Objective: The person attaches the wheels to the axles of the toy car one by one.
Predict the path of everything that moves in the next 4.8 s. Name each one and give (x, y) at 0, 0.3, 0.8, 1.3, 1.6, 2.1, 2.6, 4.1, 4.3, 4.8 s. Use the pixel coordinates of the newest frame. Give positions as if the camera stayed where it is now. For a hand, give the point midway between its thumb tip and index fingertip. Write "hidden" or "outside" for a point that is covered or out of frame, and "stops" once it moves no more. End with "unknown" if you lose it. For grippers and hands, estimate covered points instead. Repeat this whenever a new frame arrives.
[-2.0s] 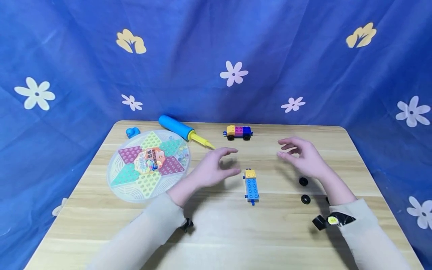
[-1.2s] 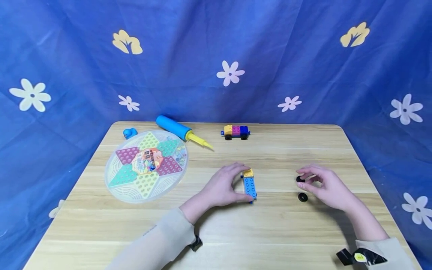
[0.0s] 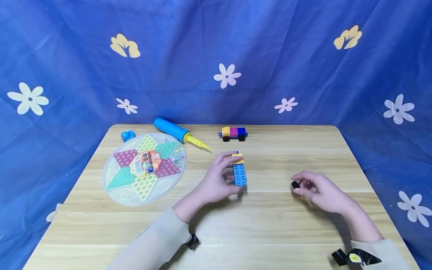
blue and yellow toy block car: (239, 170) (235, 169) (235, 165) (233, 164) (233, 164) (234, 166) (235, 168) (236, 169) (238, 171) (240, 172)
black toy wheel: (295, 184) (290, 173) (274, 167) (262, 168) (256, 170) (248, 176) (247, 179) (246, 181) (248, 183) (250, 185)
right hand: (283, 186) (278, 176) (264, 171) (252, 171) (246, 172) (239, 179) (237, 180) (231, 181) stops

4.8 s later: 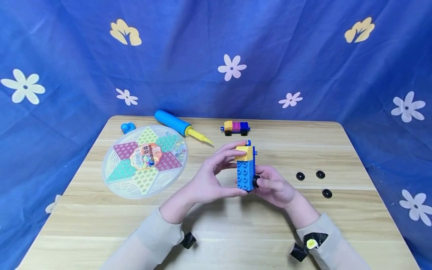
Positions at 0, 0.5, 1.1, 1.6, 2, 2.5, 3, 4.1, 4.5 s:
blue and yellow toy block car: (246, 168) (245, 160) (240, 160) (234, 161) (232, 162) (233, 165) (238, 166) (243, 170) (244, 172)
black toy wheel: (256, 181) (250, 177) (246, 178) (240, 178) (238, 179) (239, 181) (243, 182) (248, 186) (248, 187)
black toy wheel: (300, 176) (300, 176) (300, 176) (300, 176) (300, 176) (300, 174) (292, 164) (262, 161) (254, 162)
left hand: (234, 174) (232, 155) (232, 154) (226, 154) (224, 154) (225, 156) (229, 158) (236, 163) (236, 163)
right hand: (237, 179) (236, 172) (238, 175) (275, 170) (288, 175) (286, 173) (278, 164) (246, 161) (238, 164)

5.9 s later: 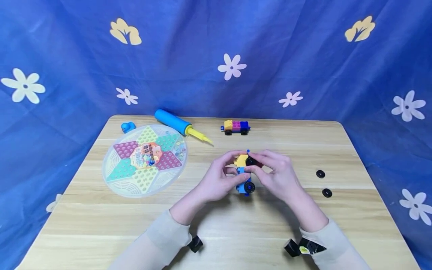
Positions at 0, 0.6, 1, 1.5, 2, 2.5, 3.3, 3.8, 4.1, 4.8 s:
blue and yellow toy block car: (244, 173) (244, 173) (243, 175) (245, 175) (245, 181) (246, 182) (247, 182) (248, 180) (244, 168) (242, 170)
black toy wheel: (250, 187) (250, 186) (249, 189) (250, 190) (249, 196) (249, 197) (250, 198) (251, 195) (242, 187) (230, 174)
black toy wheel: (250, 161) (251, 161) (253, 163) (253, 165) (255, 173) (257, 173) (257, 174) (257, 171) (254, 169) hidden
left hand: (238, 164) (238, 163) (238, 167) (240, 167) (240, 172) (243, 174) (243, 174) (243, 172) (235, 166) (232, 170)
right hand: (236, 161) (238, 162) (236, 164) (239, 165) (241, 172) (243, 175) (244, 176) (245, 175) (250, 171) (237, 171)

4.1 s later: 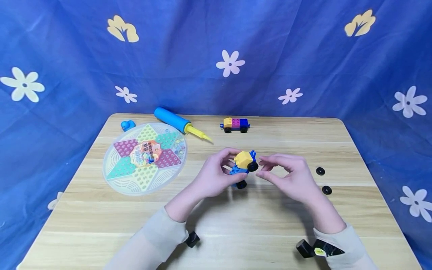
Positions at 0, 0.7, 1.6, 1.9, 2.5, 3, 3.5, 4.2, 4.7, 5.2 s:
blue and yellow toy block car: (243, 166) (241, 168) (244, 157) (244, 154) (239, 151) (234, 150) (219, 153) (216, 153) (216, 152) (221, 152)
black toy wheel: (241, 184) (228, 172) hidden hidden hidden hidden (223, 141) (220, 140) (221, 140) (226, 139)
black toy wheel: (252, 167) hidden hidden hidden hidden hidden (227, 162) (224, 161) (225, 161) (229, 161)
black toy wheel: (327, 190) (327, 190) (327, 190) (327, 190) (327, 190) (327, 190) (327, 190) (327, 190) (323, 189) (299, 166)
left hand: (234, 164) (231, 167) (221, 154) (221, 149) (225, 143) (220, 143) (208, 145) (205, 145) (206, 144) (211, 143)
right hand: (248, 168) (235, 168) (242, 169) (241, 168) (235, 167) (235, 169) (270, 166) (310, 186) (309, 189) (287, 168)

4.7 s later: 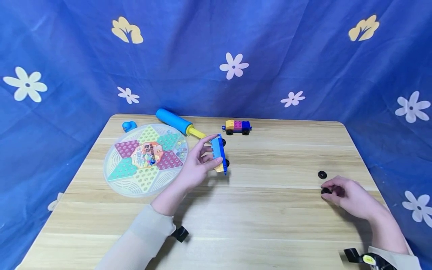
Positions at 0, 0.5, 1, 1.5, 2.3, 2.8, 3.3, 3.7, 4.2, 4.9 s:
blue and yellow toy block car: (219, 154) (224, 154) (232, 156) (235, 157) (237, 159) (236, 161) (235, 161) (227, 163) stops
black toy wheel: (223, 142) (229, 141) (237, 142) (241, 144) (243, 147) (243, 149) (241, 149) (233, 151) stops
black toy wheel: (227, 163) (232, 163) (239, 165) hidden hidden hidden hidden hidden hidden hidden
black toy wheel: (326, 193) (304, 170) (267, 165) (249, 169) (243, 172) (243, 173) (241, 174) (233, 175) stops
left hand: (208, 146) (213, 145) (222, 147) (226, 148) (228, 150) (227, 151) (225, 151) (217, 152) stops
right hand: (312, 192) (290, 171) (253, 168) (234, 172) (228, 176) (228, 178) (236, 175) (279, 166) (306, 172) (307, 170)

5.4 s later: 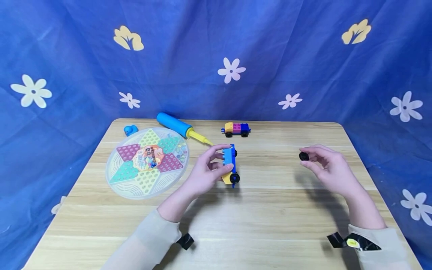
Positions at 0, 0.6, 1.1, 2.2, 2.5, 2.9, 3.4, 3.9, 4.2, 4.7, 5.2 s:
blue and yellow toy block car: (229, 166) (237, 166) (241, 169) (243, 171) (242, 172) (244, 172) (240, 170) (239, 167) (238, 168) (237, 160) (238, 155)
black toy wheel: (236, 153) (243, 154) (248, 156) hidden hidden hidden hidden hidden hidden hidden hidden
black toy wheel: (235, 178) (241, 180) (246, 181) (248, 184) (248, 184) (248, 186) (243, 184) (233, 184) (231, 179) (228, 171) (229, 163)
black toy wheel: (304, 156) (272, 159) (255, 157) (246, 159) (246, 159) (247, 159) (246, 160) (247, 170) (246, 169) (244, 168) (243, 162)
left hand: (220, 156) (228, 156) (233, 159) (236, 161) (236, 163) (236, 164) (234, 162) (231, 166) (230, 170) (218, 161) (219, 154)
right hand: (290, 158) (258, 163) (242, 160) (234, 162) (234, 162) (234, 164) (236, 163) (233, 163) (232, 169) (235, 161) (235, 156)

